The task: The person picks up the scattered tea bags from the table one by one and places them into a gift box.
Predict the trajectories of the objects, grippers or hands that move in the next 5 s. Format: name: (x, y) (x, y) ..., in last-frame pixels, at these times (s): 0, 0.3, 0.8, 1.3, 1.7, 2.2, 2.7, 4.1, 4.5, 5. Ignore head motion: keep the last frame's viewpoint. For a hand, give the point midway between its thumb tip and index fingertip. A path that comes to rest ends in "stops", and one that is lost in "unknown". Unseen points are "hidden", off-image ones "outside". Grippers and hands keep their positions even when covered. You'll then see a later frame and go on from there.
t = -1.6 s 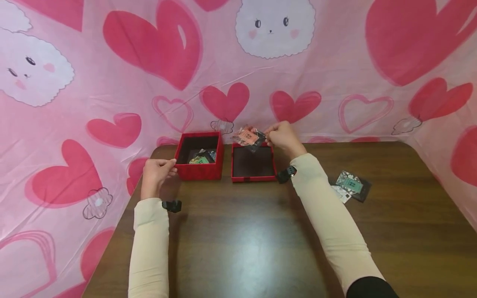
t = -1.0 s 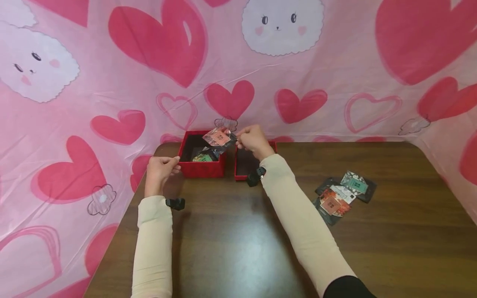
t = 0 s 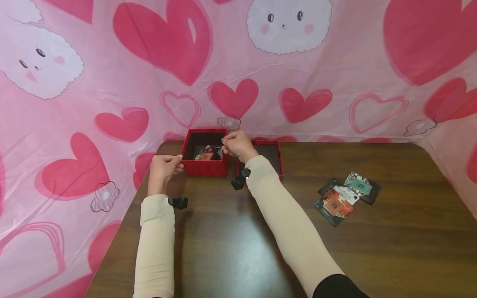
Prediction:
teal and black tea bag: (362, 187) (362, 187) (362, 187) (362, 187) (362, 187) (362, 187) (362, 187) (368, 186) (374, 181) (378, 162)
right hand: (221, 141) (228, 138) (258, 143) (295, 142) (328, 144) (375, 153) (386, 167) (393, 188) (400, 181) (402, 164)

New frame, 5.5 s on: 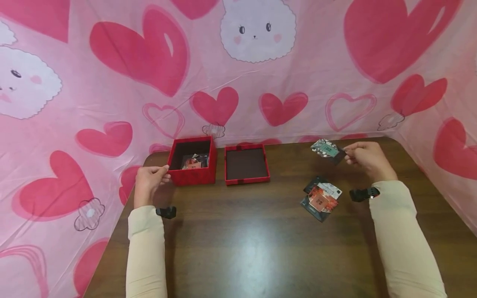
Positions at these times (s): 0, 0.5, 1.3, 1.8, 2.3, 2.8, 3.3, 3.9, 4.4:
teal and black tea bag: (328, 151) (296, 148) (257, 142) (235, 140) (209, 145) (193, 148) (190, 162) stops
right hand: (349, 150) (314, 145) (274, 140) (251, 138) (225, 143) (207, 148) (210, 149) (236, 149) (274, 152)

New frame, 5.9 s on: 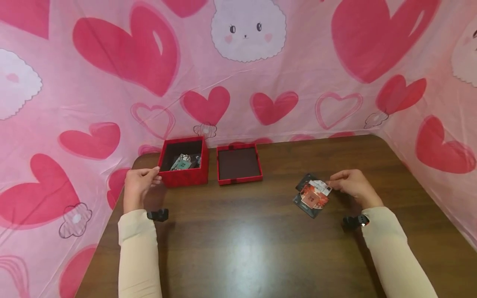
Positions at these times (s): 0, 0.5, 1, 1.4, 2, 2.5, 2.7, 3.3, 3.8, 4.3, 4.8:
white and black tea bag: (314, 185) (314, 185) (314, 183) (314, 182) (317, 182) (322, 176) (326, 166) (315, 158) (288, 149) (255, 145) (224, 146)
right hand: (331, 182) (328, 191) (329, 189) (331, 190) (334, 186) (342, 177) (347, 168) (334, 159) (306, 151) (271, 145) (239, 145)

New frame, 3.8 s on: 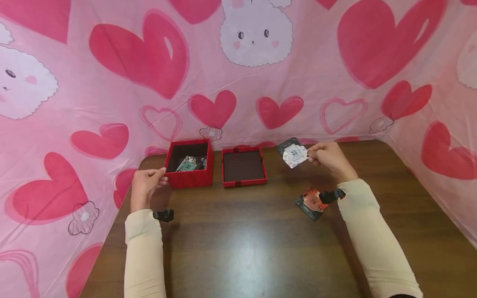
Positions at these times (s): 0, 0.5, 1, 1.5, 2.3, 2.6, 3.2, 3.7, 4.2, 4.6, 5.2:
white and black tea bag: (293, 152) (260, 148) (230, 148) (197, 150) (184, 150) (191, 164) stops
right hand: (311, 154) (276, 148) (245, 148) (211, 151) (196, 152) (201, 153) (231, 152) (273, 157) (320, 167) (327, 182) (329, 205)

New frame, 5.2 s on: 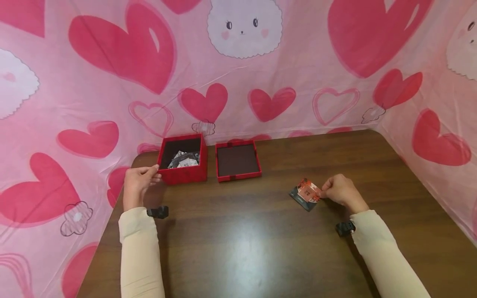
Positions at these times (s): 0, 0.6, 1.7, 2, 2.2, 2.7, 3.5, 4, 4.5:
orange and black tea bag: (306, 195) (306, 191) (308, 188) (309, 188) (310, 187) (310, 162) (246, 148) (195, 150) hidden
right hand: (323, 196) (326, 196) (329, 192) (327, 189) (329, 185) (329, 161) (263, 144) (210, 146) unknown

